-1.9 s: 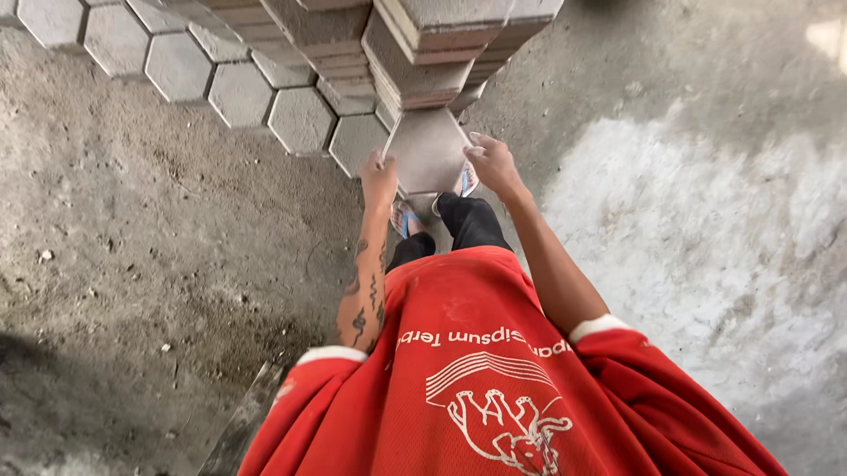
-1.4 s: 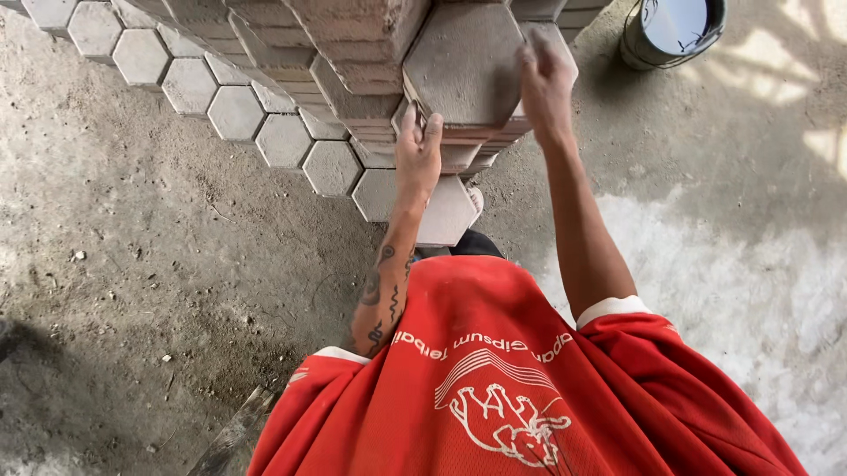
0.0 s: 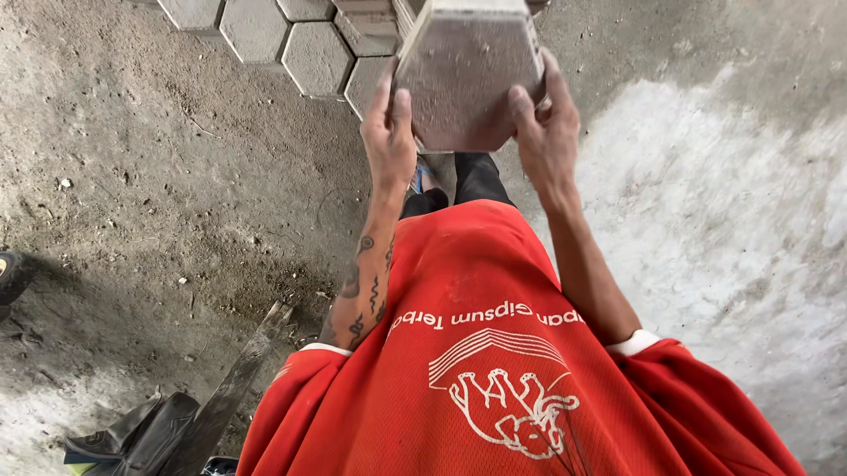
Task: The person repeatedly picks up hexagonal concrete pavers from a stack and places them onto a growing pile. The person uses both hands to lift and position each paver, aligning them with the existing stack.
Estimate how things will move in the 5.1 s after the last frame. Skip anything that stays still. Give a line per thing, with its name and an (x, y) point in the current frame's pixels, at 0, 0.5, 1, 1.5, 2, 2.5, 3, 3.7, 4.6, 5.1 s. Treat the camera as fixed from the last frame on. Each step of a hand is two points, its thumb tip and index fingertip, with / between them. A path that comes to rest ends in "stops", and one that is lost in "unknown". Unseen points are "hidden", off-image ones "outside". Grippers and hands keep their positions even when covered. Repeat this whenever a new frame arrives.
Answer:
gray hexagonal concrete paver: (470, 79) (448, 112) (452, 100) (461, 98) (461, 98) (461, 98) hidden hidden hidden hidden
gray hexagonal concrete paver: hidden hidden hidden outside outside outside (462, 106) (459, 100) (452, 105) (450, 94)
left hand: (401, 93)/(392, 60) (405, 119)/(401, 100) (407, 108)/(405, 92) outside outside outside (404, 95)/(394, 87) (410, 99)/(400, 88) (336, 59)/(341, 33) unknown
right hand: (519, 92)/(544, 47) (487, 111)/(491, 92) (488, 100)/(500, 80) outside outside outside (499, 109)/(522, 85) (503, 101)/(515, 81) (491, 74)/(514, 46) unknown

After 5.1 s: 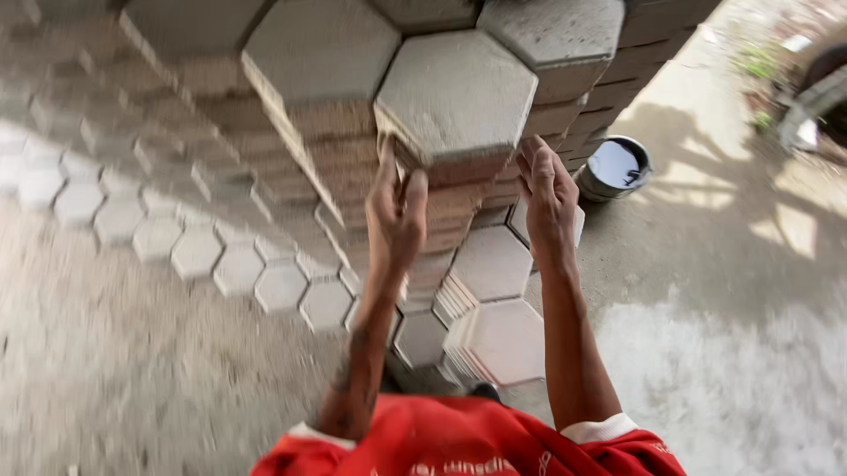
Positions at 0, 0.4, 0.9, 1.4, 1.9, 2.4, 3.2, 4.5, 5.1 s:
gray hexagonal concrete paver: (457, 95) (456, 97) (451, 149) (454, 149) (452, 174) (409, 334) (414, 338) (430, 324) (430, 324)
left hand: (417, 170)/(394, 137) (369, 186)/(367, 141) (371, 157)/(364, 138) (388, 164)/(370, 143) (362, 196)/(355, 151) (355, 329)/(357, 300) (396, 327)/(397, 313) (404, 328)/(393, 321) (361, 306)/(364, 303)
right hand: (544, 153)/(532, 136) (503, 121)/(488, 121) (521, 187)/(538, 180) (495, 147)/(523, 131) (477, 209)/(524, 187) (427, 362)/(452, 349) (428, 349)/(442, 347) (431, 347)/(432, 349) (406, 331)/(408, 329)

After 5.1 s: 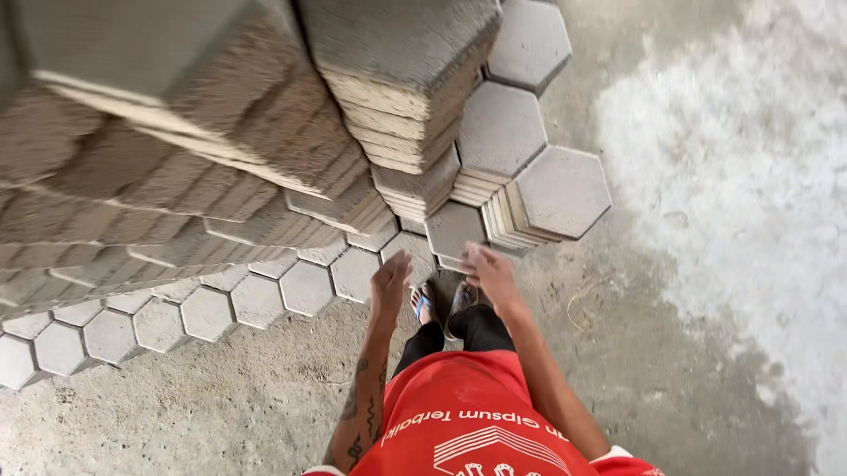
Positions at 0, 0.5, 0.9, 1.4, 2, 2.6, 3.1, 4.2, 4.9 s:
gray hexagonal concrete paver: (397, 33) outside (416, 42) (418, 36) (454, 197) (448, 277) (454, 245) (459, 218) (459, 218)
gray hexagonal concrete paver: hidden hidden hidden hidden hidden hidden hidden (362, 86) (398, 35)
left hand: (407, 256)/(404, 250) (386, 157)/(362, 119) (389, 129)/(350, 118) (392, 105)/(328, 107) (403, 252)/(372, 219) (433, 269)/(421, 255) (428, 242)/(432, 245) (434, 263)/(433, 263) (390, 157)/(369, 127)
right hand: (471, 249)/(467, 245) outside/(459, 14) (542, 63)/(530, 71) outside (502, 225)/(519, 188) (474, 260)/(487, 258) (471, 241)/(481, 247) (473, 249)/(473, 251) (443, 44)/(435, 43)

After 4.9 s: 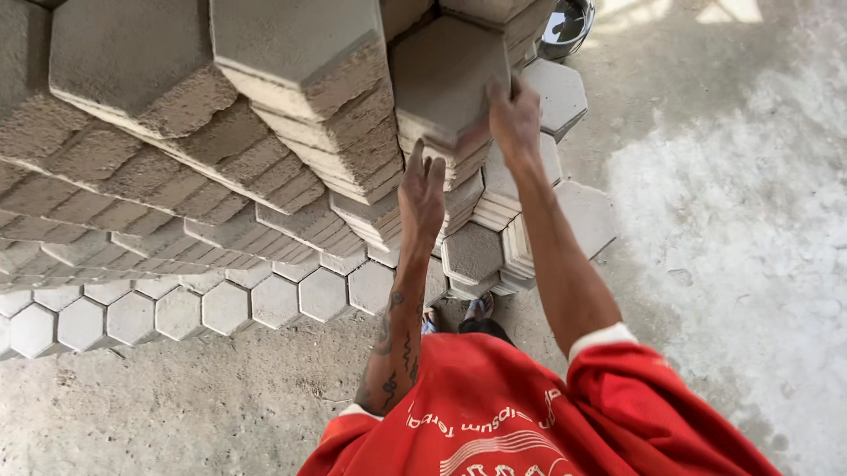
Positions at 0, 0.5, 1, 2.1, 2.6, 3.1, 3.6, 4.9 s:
gray hexagonal concrete paver: (447, 75) (454, 110) (452, 109) (474, 282) (479, 259) (473, 255) (482, 245) (478, 246)
left hand: (437, 161)/(420, 138) (445, 136)/(412, 135) (447, 140)/(423, 140) (441, 273)/(435, 259) (459, 251)/(451, 236) (447, 259)/(448, 264) (454, 248)/(454, 256) (383, 301)/(386, 297)
right hand: (493, 76)/(484, 77) (540, 73)/(545, 61) (505, 70)/(512, 79) (503, 285)/(517, 274) (495, 263)/(510, 261) (492, 256)/(495, 260) (497, 252)/(507, 250) (409, 289)/(410, 274)

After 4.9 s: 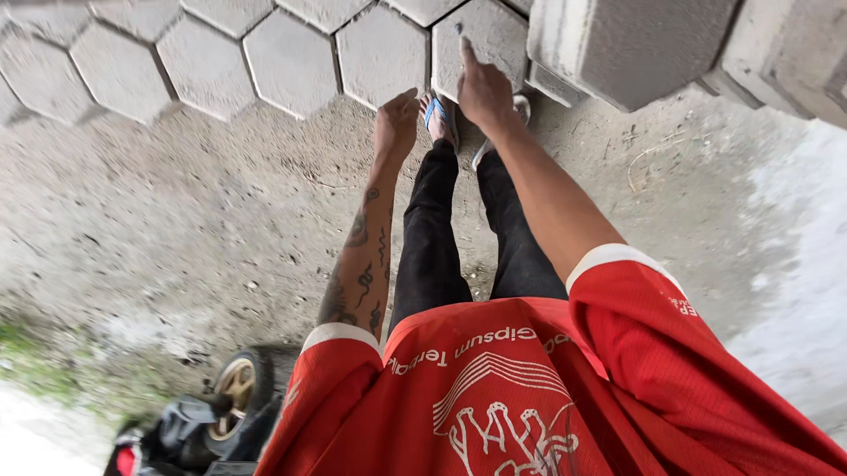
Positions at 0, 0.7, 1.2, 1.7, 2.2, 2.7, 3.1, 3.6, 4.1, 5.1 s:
gray hexagonal concrete paver: hidden hidden hidden hidden hidden hidden hidden outside (744, 57) outside
left hand: (412, 103)/(417, 89) (406, 134)/(410, 124) (459, 126)/(469, 110) unknown
right hand: (461, 73)/(467, 37) (471, 87)/(474, 93) (591, 120)/(557, 113) unknown

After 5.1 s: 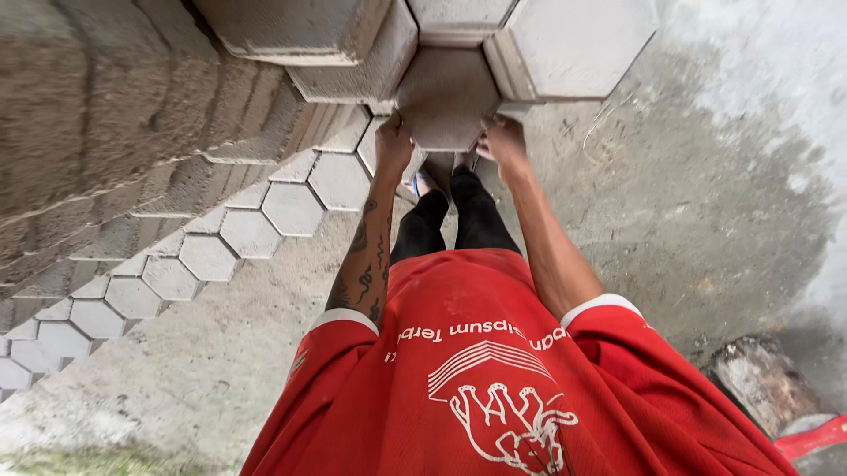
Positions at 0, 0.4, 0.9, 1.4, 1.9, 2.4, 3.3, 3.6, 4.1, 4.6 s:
gray hexagonal concrete paver: (446, 97) (444, 114) (444, 114) (444, 114) (444, 114) (444, 114) hidden hidden hidden hidden
gray hexagonal concrete paver: (285, 20) (285, 20) (285, 20) outside (328, 56) (472, 175) (462, 116) (463, 101) (441, 131) (441, 131)
left hand: (405, 125)/(396, 113) (404, 145)/(401, 138) (335, 140)/(321, 92) (317, 96)/(311, 80) (291, 113)/(254, 81) (423, 187)/(400, 172) (432, 149)/(407, 134) (433, 135)/(414, 121) (367, 128)/(367, 114) (317, 130)/(316, 109)
right hand: (482, 116)/(489, 118) (451, 55)/(444, 36) outside outside outside (516, 157)/(519, 138) (491, 144)/(493, 139) (490, 137)/(485, 153) (436, 93)/(458, 45) outside

